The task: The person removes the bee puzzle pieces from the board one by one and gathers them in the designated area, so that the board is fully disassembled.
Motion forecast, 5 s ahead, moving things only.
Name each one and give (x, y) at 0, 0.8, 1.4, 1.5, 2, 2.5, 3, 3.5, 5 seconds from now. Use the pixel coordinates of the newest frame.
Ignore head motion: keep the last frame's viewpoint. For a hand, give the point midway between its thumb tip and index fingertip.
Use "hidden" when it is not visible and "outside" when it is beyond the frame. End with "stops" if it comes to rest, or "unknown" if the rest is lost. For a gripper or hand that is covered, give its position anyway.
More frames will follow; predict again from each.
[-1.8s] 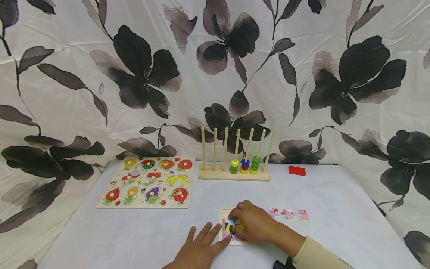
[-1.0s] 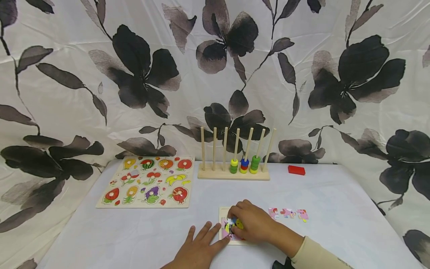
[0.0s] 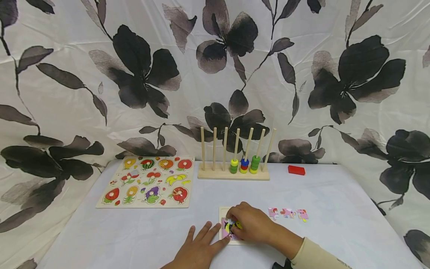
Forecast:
pink puzzle piece with white wing and bee tail: (227, 223) (228, 223) (237, 219) (240, 219) (257, 220) (270, 223) (277, 227) (277, 228) hidden
right hand: (223, 223) (222, 223) (232, 219) (235, 219) (251, 220) (265, 223) (272, 226) (272, 227) (250, 224)

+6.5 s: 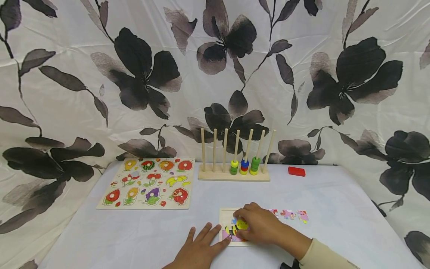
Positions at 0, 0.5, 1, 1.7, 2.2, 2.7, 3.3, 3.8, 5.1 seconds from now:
puzzle piece with bee stripes and blue wing: (236, 226) (236, 226) (235, 224) (236, 222) (242, 220) (254, 221) (267, 222) (276, 223) (292, 228)
right hand: (229, 225) (229, 226) (228, 225) (230, 222) (237, 220) (249, 219) (262, 220) (271, 220) (288, 230)

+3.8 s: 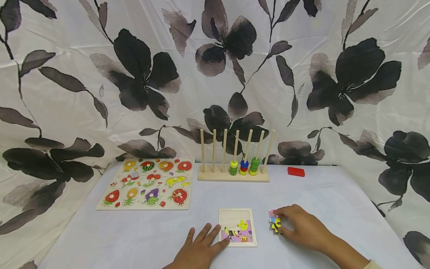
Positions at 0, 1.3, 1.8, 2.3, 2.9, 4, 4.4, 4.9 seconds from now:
puzzle piece with bee stripes and blue wing: (275, 223) (291, 229) (290, 230) (291, 230) (291, 230) hidden hidden hidden
right hand: (270, 221) (288, 231) (287, 232) (288, 233) (282, 226) (248, 225) (242, 226) (240, 227)

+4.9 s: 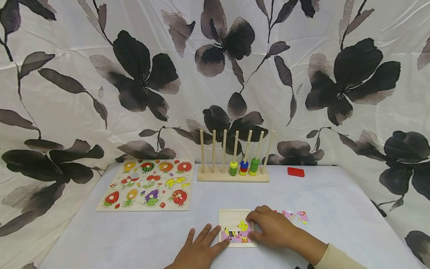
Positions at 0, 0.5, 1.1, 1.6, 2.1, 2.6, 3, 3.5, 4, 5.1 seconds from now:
pink puzzle piece with yellow bee face: (245, 226) (245, 226) (245, 225) (245, 225) (248, 225) (261, 225) (272, 224) (287, 226) (298, 227) (307, 230)
right hand: (241, 228) (241, 228) (240, 229) (239, 228) (244, 225) (256, 225) (268, 224) (282, 226) (293, 227) (302, 230)

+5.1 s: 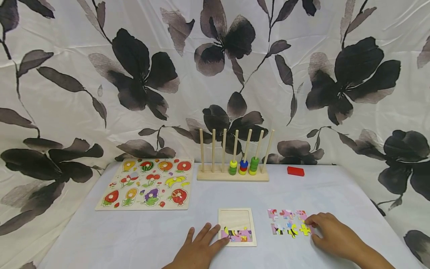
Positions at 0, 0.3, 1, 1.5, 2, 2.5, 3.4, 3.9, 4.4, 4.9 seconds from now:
pink corner puzzle piece with bee's lower body: (226, 235) (226, 235) (226, 235) (226, 235) (226, 235) (226, 235) (226, 235) (226, 235) (226, 235) (235, 233)
right hand: (301, 230) (300, 228) (265, 227) (238, 231) (227, 233) (225, 233) (226, 233) (225, 233) (223, 234) (232, 232)

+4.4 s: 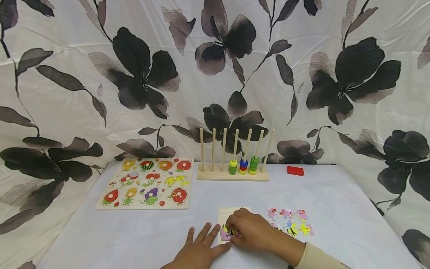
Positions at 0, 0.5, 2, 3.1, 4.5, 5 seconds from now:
pink corner puzzle piece with bee's lower body: (226, 234) (235, 232) (273, 232) (281, 245) hidden hidden
right hand: (224, 233) (233, 231) (270, 233) (276, 246) (245, 233) (235, 234)

